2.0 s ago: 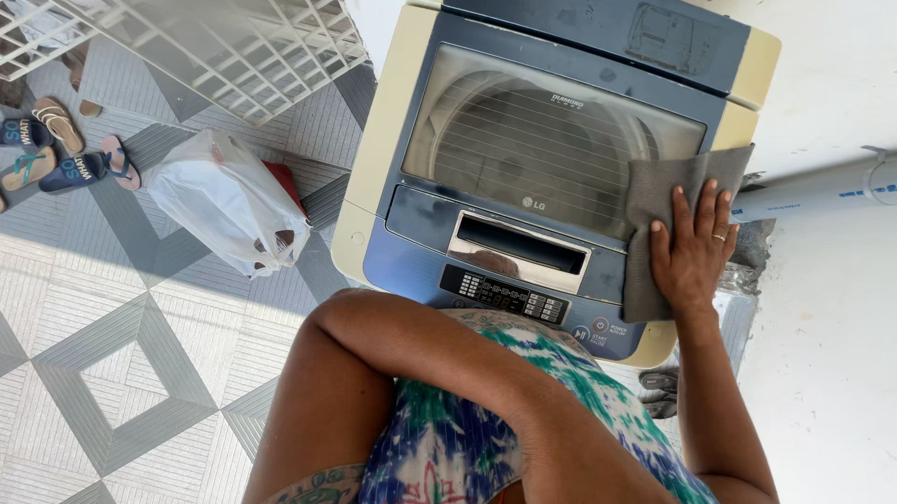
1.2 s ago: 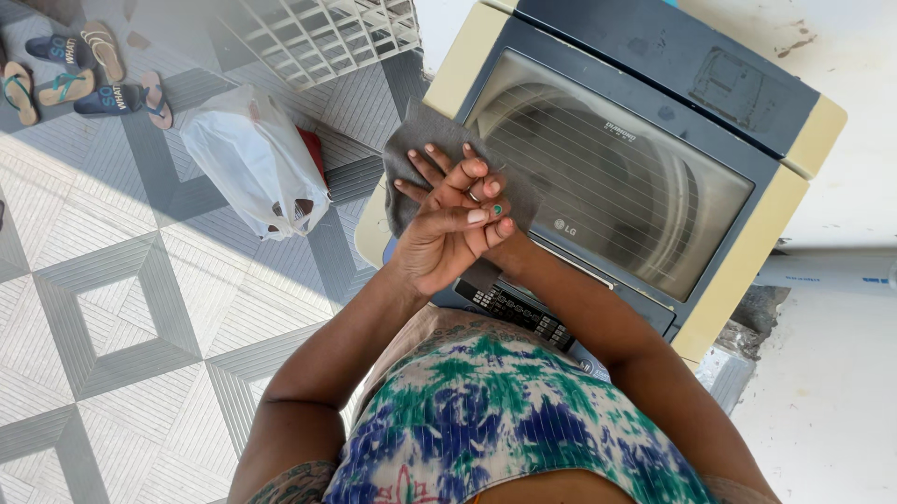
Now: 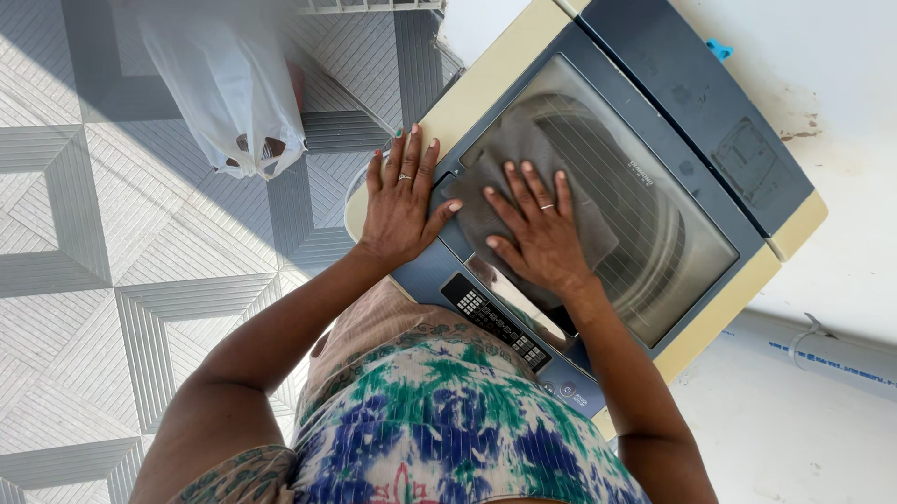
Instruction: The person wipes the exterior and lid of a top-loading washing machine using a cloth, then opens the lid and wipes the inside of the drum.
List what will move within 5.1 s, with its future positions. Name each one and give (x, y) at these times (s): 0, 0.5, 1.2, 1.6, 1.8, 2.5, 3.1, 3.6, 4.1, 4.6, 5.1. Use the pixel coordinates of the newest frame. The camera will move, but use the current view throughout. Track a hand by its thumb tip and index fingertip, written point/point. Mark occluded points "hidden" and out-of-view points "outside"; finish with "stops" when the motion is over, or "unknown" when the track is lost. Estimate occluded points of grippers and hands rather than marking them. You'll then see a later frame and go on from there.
gray cleaning cloth: (533, 207) (505, 67) (763, 233) (573, 174) (491, 180) (643, 374) (509, 188) (625, 66) (751, 265) (592, 301) (422, 166)
left hand: (456, 201)/(431, 142) (452, 204)/(433, 158) (454, 209)/(434, 163) (458, 212)/(439, 169) (455, 210)/(440, 169) (465, 202)/(451, 168) (467, 189)/(457, 155) (483, 192)/(468, 151) (485, 180)/(470, 140) (522, 146)/(493, 101) (576, 250)/(576, 189)
right hand: (490, 237)/(492, 192) (464, 64)/(466, 39) (768, 206)/(799, 196) (537, 156)/(564, 115) (447, 187)/(464, 134) (622, 348)/(652, 323) (442, 224)/(449, 174) (587, 55)/(610, 16) (757, 239)/(788, 225) (534, 305)/(567, 266) (394, 208)/(379, 161)

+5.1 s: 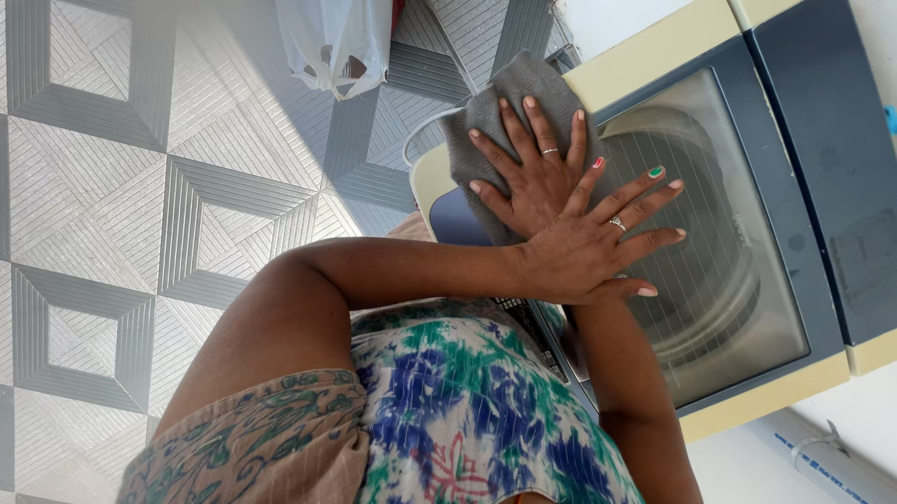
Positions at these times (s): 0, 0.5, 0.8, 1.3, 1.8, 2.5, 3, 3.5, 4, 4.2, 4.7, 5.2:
gray cleaning cloth: (521, 148) (737, 105) (832, 222) (837, 320) (788, 107) (702, 215) (732, 378) (732, 225) (608, 211) (633, 290) (691, 412) (743, 423)
left hand: (656, 290)/(681, 228) (594, 150)/(591, 94) (588, 157)/(589, 105) (591, 162)/(589, 110) (597, 160)/(592, 108) (598, 146)/(586, 108) (606, 139)/(598, 102) (603, 138)/(597, 105) (602, 133)/(599, 103) (606, 138)/(604, 110) (709, 330)/(757, 294) (797, 390)/(813, 395)
right hand: (478, 181)/(480, 129) (715, 60)/(765, 21) (846, 186)/(891, 172) (875, 299)/outside (779, 57)/(831, 37) (672, 204)/(698, 169) (724, 347)/(762, 346) (701, 189)/(750, 170) (539, 203)/(594, 173) (575, 280)/(621, 267) (719, 452)/(765, 457) (752, 486)/outside

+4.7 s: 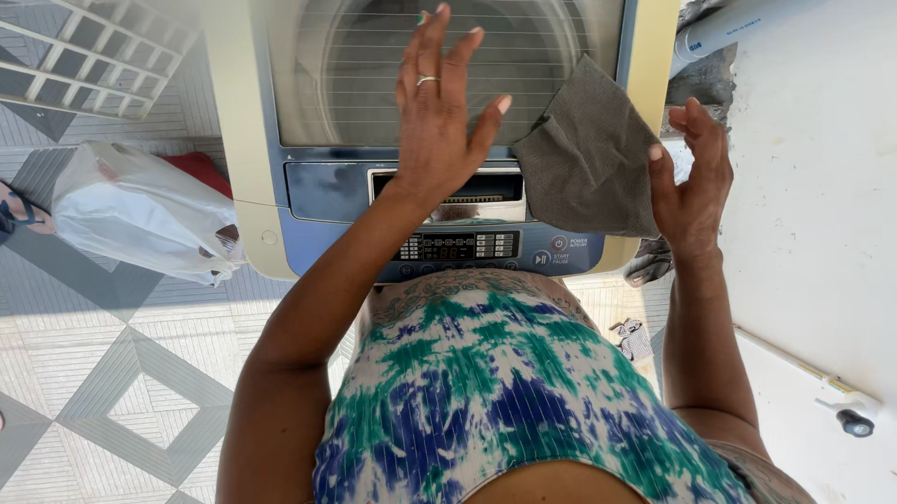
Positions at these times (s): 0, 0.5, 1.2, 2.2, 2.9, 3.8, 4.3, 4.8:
gray cleaning cloth: (589, 157) (624, 113) (471, 175) (415, 175) (373, 161) outside outside outside
left hand: (499, 99)/(468, 37) (603, 43)/(608, 32) (515, 219)/(513, 157) (465, 233)/(452, 156) (429, 200)/(403, 138) outside outside outside
right hand: (642, 154)/(675, 109) (703, 138)/(724, 141) (567, 149)/(572, 133) (624, 150)/(621, 105) (667, 150)/(650, 112) (638, 136)/(618, 113) (641, 135)/(612, 128) (613, 124)/(596, 123)

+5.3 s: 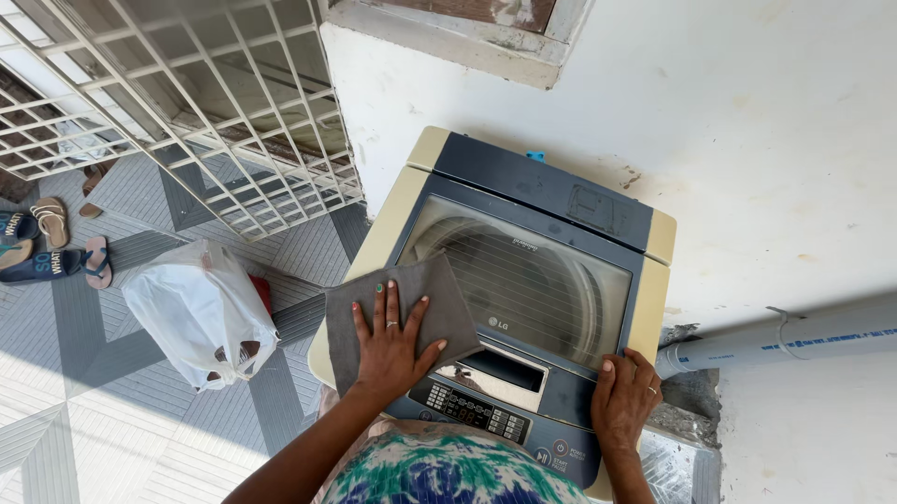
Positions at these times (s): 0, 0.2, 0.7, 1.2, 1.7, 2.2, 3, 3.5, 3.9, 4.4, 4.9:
gray cleaning cloth: (399, 322) (435, 314) (459, 313) (482, 336) (599, 389) (452, 354) (496, 334) (533, 371) (501, 352) (531, 368) (544, 373)
left hand: (441, 339)/(423, 295) (472, 342)/(462, 297) (419, 291)/(411, 266) (381, 289)/(370, 271) (402, 291)/(382, 268) (402, 282)/(402, 274) (423, 287)/(417, 279) (425, 288)/(418, 281) (441, 330)/(447, 300) outside outside
right hand: (611, 363)/(609, 359) (603, 362)/(607, 358) (414, 328)/(421, 287) (439, 346)/(446, 312) (572, 370)/(600, 355) (398, 361)/(412, 328) (462, 314)/(483, 296) (521, 345)/(532, 352) (455, 334)/(482, 328) (503, 338)/(519, 344) (531, 344)/(537, 361)

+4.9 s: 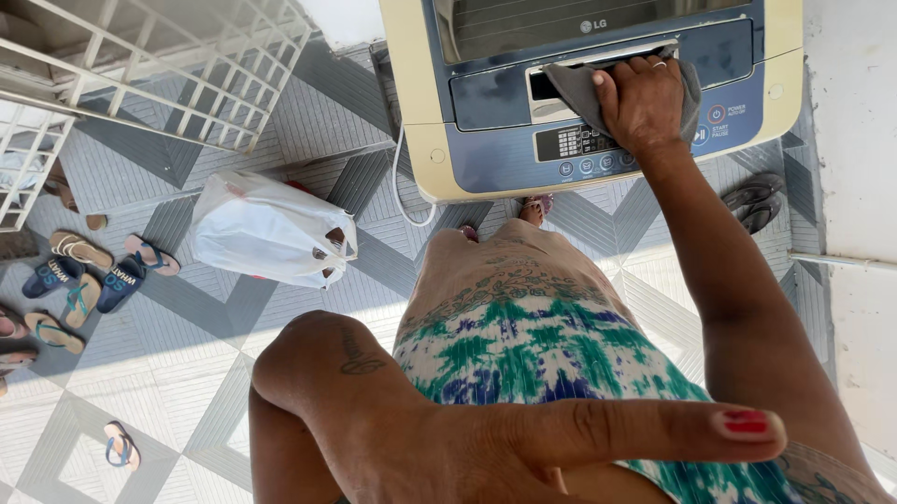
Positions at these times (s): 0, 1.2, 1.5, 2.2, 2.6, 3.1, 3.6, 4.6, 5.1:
gray cleaning cloth: (624, 95) (539, 99) (470, 91) (721, 32) (513, 118) (377, 34) outside outside outside
left hand: outside/(615, 492) (425, 103)/(399, 93) (415, 105)/(390, 94) (434, 116)/(402, 103) (418, 139)/(383, 117) (422, 138)/(382, 114) (434, 144)/(395, 120) (442, 136)/(411, 113) (449, 141)/(411, 109)
right hand: (591, 73)/(608, 88) (495, 146)/(497, 87) (429, 149)/(408, 101) (678, 55)/(698, 0) (491, 185)/(462, 146) (352, 97)/(333, 73) outside (394, 35)/outside outside

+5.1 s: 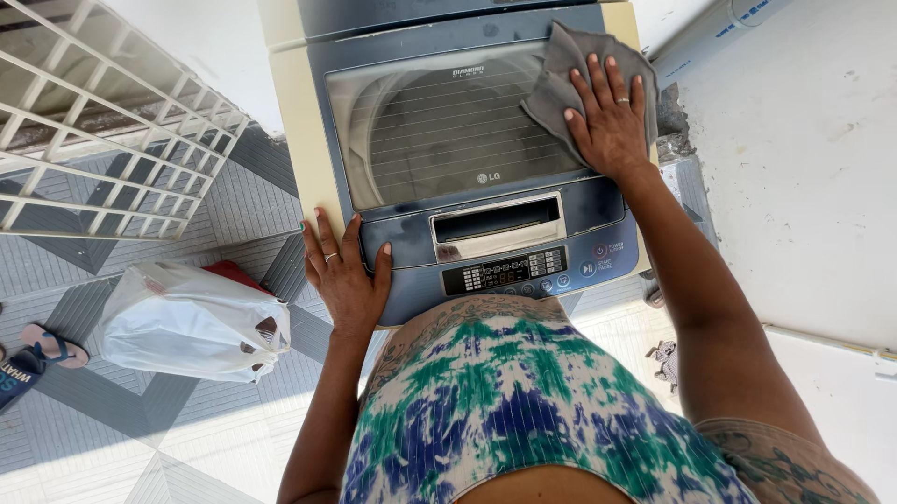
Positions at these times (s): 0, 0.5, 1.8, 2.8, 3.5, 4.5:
gray cleaning cloth: (591, 98) (504, 209) (577, 36) (299, 51) (316, 114) (554, 196)
left hand: (387, 246)/(354, 217) (385, 242)/(348, 213) (383, 240)/(350, 217) (350, 53)/(286, 13) (342, 141)/(289, 91) (584, 258)/(590, 182)
right hand: (568, 113)/(573, 73) (462, 257)/(463, 203) (550, 24)/outside (585, 186)/(595, 164) (595, 172)/(606, 152) (697, 195)/(717, 156)

